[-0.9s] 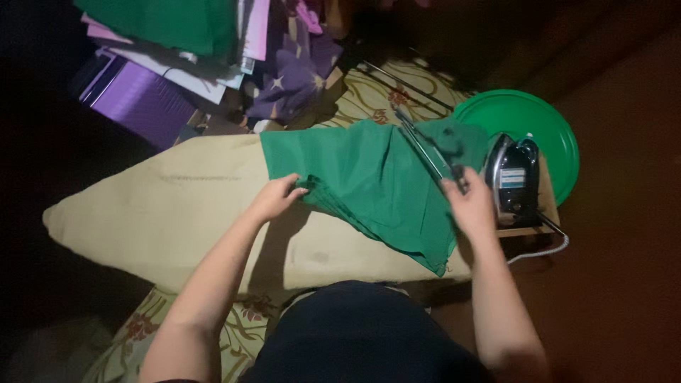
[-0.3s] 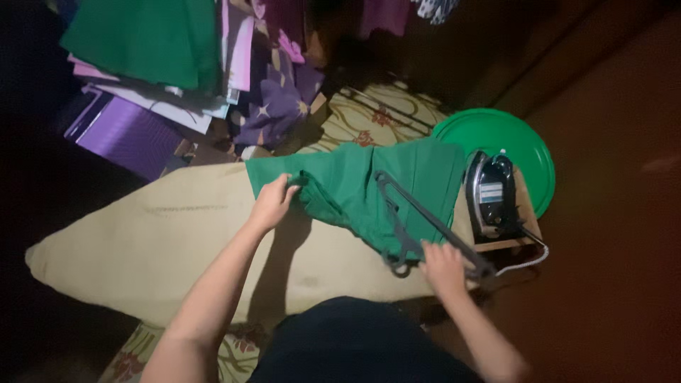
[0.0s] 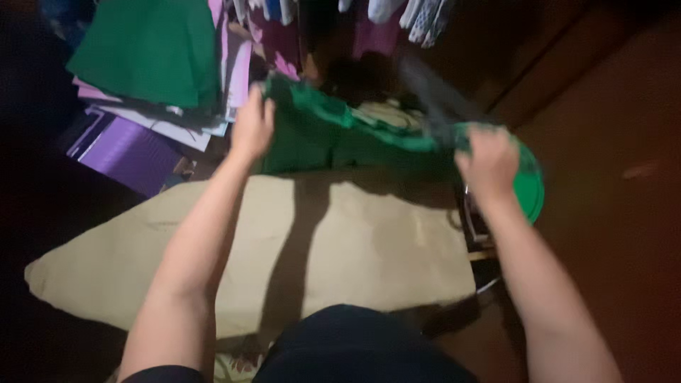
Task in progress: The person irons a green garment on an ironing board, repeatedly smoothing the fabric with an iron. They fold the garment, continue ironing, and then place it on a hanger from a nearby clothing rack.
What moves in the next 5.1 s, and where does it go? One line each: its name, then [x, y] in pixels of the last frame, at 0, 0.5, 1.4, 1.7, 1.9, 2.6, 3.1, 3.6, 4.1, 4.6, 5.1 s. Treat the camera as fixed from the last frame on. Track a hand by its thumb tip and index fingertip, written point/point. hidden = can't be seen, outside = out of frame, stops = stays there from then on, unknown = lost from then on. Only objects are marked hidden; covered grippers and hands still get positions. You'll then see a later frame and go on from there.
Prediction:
green pleated skirt: [346, 136] [359, 76] [352, 134] [356, 125] [359, 126] [299, 206] [302, 210] [313, 210] [321, 211] [312, 215] [345, 207]
black plastic hanger: [460, 112] outside [405, 103] [397, 103] [395, 76] [368, 98] [425, 117] [446, 135] [460, 149] [410, 135] [488, 123]
left hand: [271, 103]/[264, 89] outside [294, 121]/[281, 106] [306, 127]/[322, 110] [303, 124]/[325, 104] [408, 171]/[395, 126] [384, 189]/[374, 167] [382, 183]/[384, 184] [383, 207]/[395, 195] [386, 182]/[387, 168] [315, 249]/[346, 227]
right hand: [457, 159]/[466, 134] [523, 19]/outside [403, 92]/[410, 103] [385, 92]/[387, 104] [398, 87]/[402, 89] [419, 139]/[404, 132] [411, 186]/[415, 170] [425, 193]/[430, 192] [440, 195]/[443, 201] [413, 174]/[410, 167] [461, 141]/[469, 138]

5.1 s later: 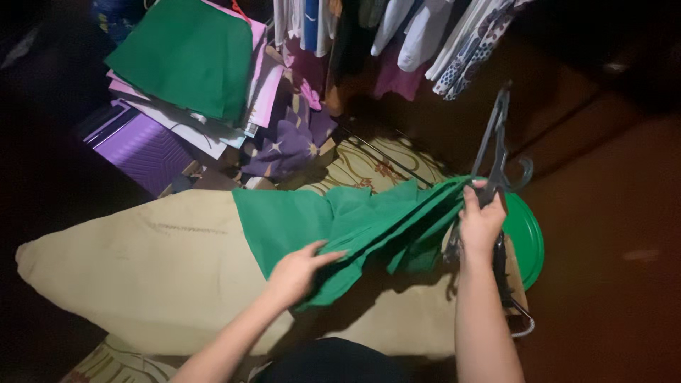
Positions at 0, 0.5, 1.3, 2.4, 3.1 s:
green pleated skirt: [346, 232] [348, 236] [357, 221] [352, 233] [378, 219]
black plastic hanger: [493, 176] [468, 200] [361, 237] [340, 189] [346, 169]
left hand: [310, 268]/[344, 252] [284, 250]/[277, 253] [337, 256]/[344, 232] [314, 191]/[312, 178] [309, 167]/[303, 152]
right hand: [466, 188]/[473, 187] [465, 205]/[468, 202] [372, 243]/[369, 236] [384, 229]/[386, 210] [428, 214]/[439, 179]

